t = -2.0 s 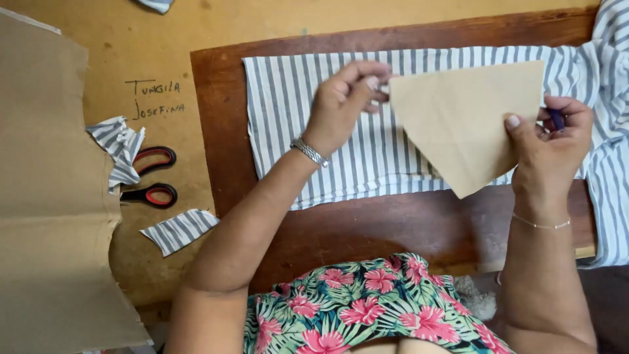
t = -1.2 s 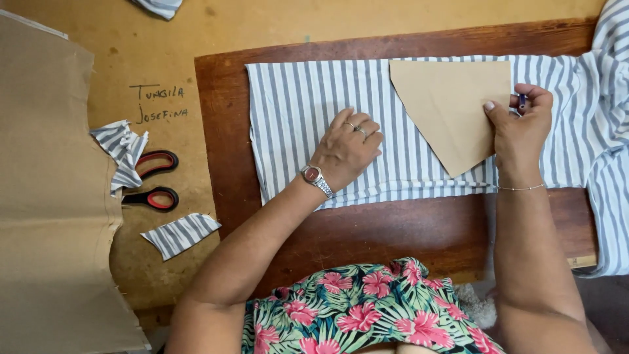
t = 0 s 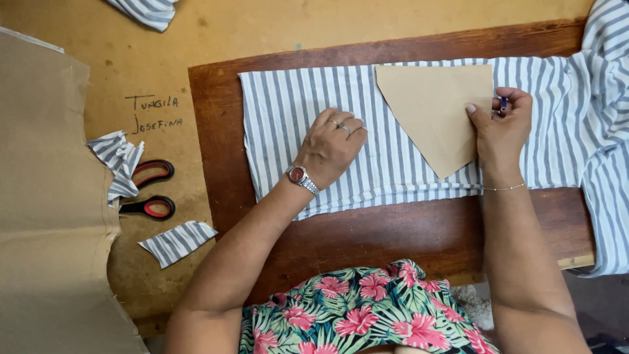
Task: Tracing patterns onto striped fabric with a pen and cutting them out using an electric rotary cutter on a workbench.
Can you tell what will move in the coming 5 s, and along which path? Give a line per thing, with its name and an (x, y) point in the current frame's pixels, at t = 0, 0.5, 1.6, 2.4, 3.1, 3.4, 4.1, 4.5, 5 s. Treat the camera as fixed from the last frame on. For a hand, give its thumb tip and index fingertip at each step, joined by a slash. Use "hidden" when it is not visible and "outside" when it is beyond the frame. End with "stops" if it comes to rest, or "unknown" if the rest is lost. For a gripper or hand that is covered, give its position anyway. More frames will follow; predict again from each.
short blue pencil: (502, 104) (503, 105) (498, 94) (497, 119) (489, 144) (501, 143) (491, 142) stops
left hand: (360, 132)/(361, 135) (382, 129)/(384, 101) (386, 128)/(386, 99) (387, 128)/(387, 99) (386, 129)/(388, 98) (389, 132)/(391, 98) (390, 138)/(396, 104) (424, 137)/(423, 109) (467, 147)/(470, 102)
right hand: (471, 106)/(499, 93) (471, 105)/(500, 92) (480, 93)/(496, 85) (471, 128)/(495, 109) (465, 146)/(484, 134) (462, 148)/(499, 131) (453, 151)/(489, 130) (454, 151)/(486, 130) (465, 155)/(487, 131)

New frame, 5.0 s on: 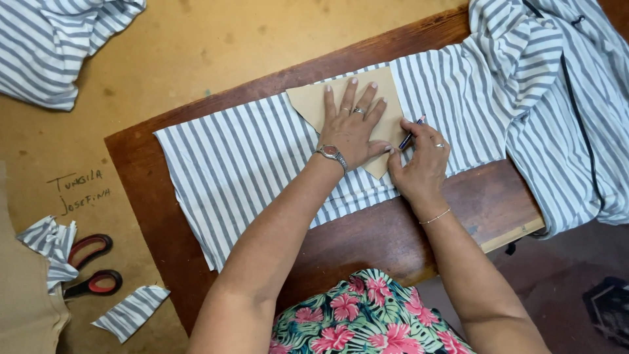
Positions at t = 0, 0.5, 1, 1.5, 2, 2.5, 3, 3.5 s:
brown paper pattern piece: (360, 114) (360, 116) (360, 116) (360, 116) (360, 116) (360, 116) (354, 112) (414, 54)
short blue pencil: (410, 136) (413, 135) (412, 134) (420, 135) (428, 136) (435, 138) (414, 120) (460, 107)
left hand: (390, 146)/(383, 102) (392, 145)/(385, 100) (394, 144)/(386, 99) (395, 142)/(387, 97) (395, 143)/(388, 98) (394, 139)/(385, 107) (382, 236)/(383, 220) (295, 266)/(297, 263)
right hand: (395, 151)/(405, 126) (400, 152)/(405, 125) (401, 147)/(408, 126) outside unknown

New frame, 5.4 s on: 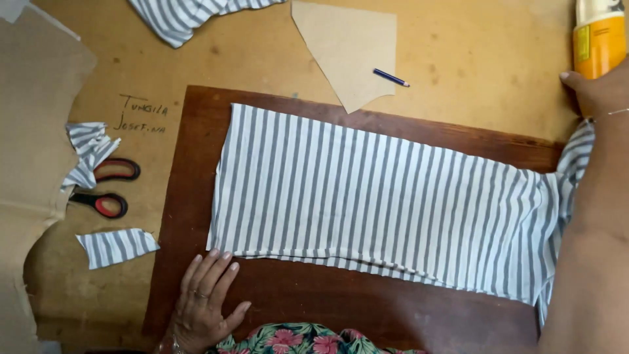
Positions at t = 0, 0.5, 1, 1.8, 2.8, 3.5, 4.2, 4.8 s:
yellow electric rotary cutter: hidden hidden hidden outside (337, 327) (340, 257) (335, 196) (359, 338)
striped fabric panel: hidden hidden hidden hidden hidden hidden (267, 195) (215, 201)
left hand: (249, 300)/(236, 265) (250, 298)/(236, 264) (364, 146)/(372, 111) (286, 275)/(291, 272) (302, 259)/(300, 263) (303, 258)/(302, 262) (281, 264)/(286, 263) (229, 274)/(224, 270)

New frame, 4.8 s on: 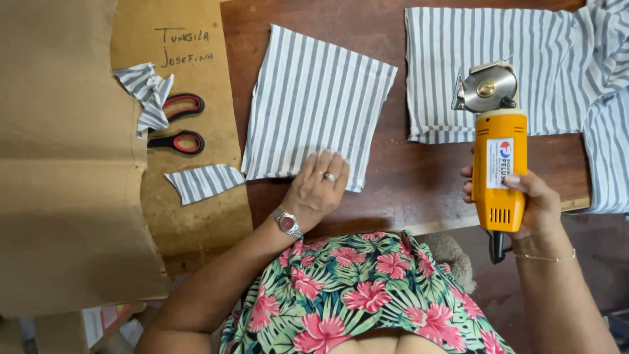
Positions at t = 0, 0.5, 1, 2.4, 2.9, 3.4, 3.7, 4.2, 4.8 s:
yellow electric rotary cutter: (499, 157) (453, 228) (416, 229) (401, 240) (385, 229) (354, 220) (329, 215) (284, 198) (294, 195)
striped fabric panel: (316, 106) (306, 127) (313, 134) (295, 156) (270, 169) (260, 173) (250, 174) (266, 163) (268, 184)
left hand: (347, 165)/(343, 162) (320, 189)/(325, 190) (324, 201)/(323, 202) (305, 227)/(309, 229) (276, 245)/(286, 238) (267, 248)/(278, 243) (263, 254)/(274, 248) (282, 257)/(286, 252) (297, 247)/(296, 245)
right hand: (509, 182)/(476, 152) (460, 261)/(455, 244) (419, 268)/(422, 232) (404, 281)/(406, 239) (393, 269)/(389, 228) (367, 262)/(358, 218) (341, 256)/(336, 216) (290, 236)/(298, 205) (306, 222)/(298, 201)

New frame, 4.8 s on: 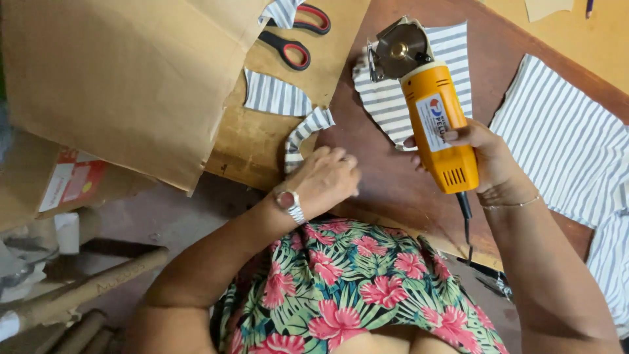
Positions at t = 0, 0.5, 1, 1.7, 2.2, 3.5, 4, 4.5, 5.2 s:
yellow electric rotary cutter: (432, 113) (537, 212) (471, 237) (463, 217) (457, 201) (460, 85) (579, 93) (580, 238) (621, 239)
striped fabric panel: (403, 93) (416, 85) (472, 98) (455, 96) (451, 98) (486, 78) (483, 84) (485, 97) (469, 26)
triangular striped fabric scrap: hidden hidden hidden hidden hidden (402, 84) (365, 46) (372, 62) (372, 62)
left hand: (362, 181)/(349, 181) (422, 139)/(421, 133) (381, 142)/(392, 142) (396, 174)/(405, 151) (388, 173)/(397, 156) (390, 155)/(396, 151) (373, 101)/(376, 85) (439, 166)/(458, 122) (443, 88)/(427, 35)
right hand: (447, 142)/(417, 125) (539, 238)/(504, 211) (468, 265)/(462, 248) (457, 247)/(459, 228) (446, 236)/(453, 219) (437, 109)/(440, 108) (574, 124)/(530, 95) (581, 261)/(545, 222) (617, 258)/(587, 227)

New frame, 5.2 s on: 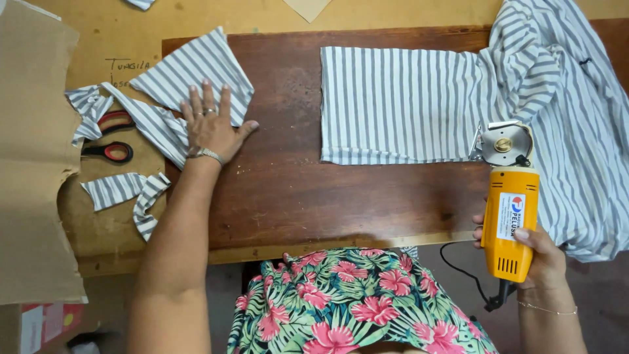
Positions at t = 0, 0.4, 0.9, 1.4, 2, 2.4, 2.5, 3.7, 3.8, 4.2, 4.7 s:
yellow electric rotary cutter: (510, 208) (520, 198) (518, 185) (533, 175) (514, 21) (497, 2) (489, 9) (489, 23) stops
striped fabric panel: (200, 79) (190, 73) (212, 57) (421, 52) (410, 96) (409, 94) (409, 101) (389, 82) (388, 85) (382, 79) (380, 79)
left hand: (257, 121)/(226, 86) (221, 100)/(225, 93) (214, 57)/(213, 63) (400, 102)/(415, 101) (408, 169)/(416, 146) (369, 79)/(365, 77) (364, 76)/(367, 68) (341, 60)/(328, 46) (340, 58)/(326, 44) (332, 58)/(320, 47) (330, 58)/(320, 46)
right hand: (516, 234)/(491, 201) (529, 220)/(502, 192) (529, 207)/(499, 180) (545, 200)/(512, 174) (500, 50)/(514, 32) (487, 43)/(524, 1) (483, 47)/outside (428, 66)/(432, 68) (428, 64)/(434, 68) (420, 61)/(430, 68) (418, 63)/(431, 69)

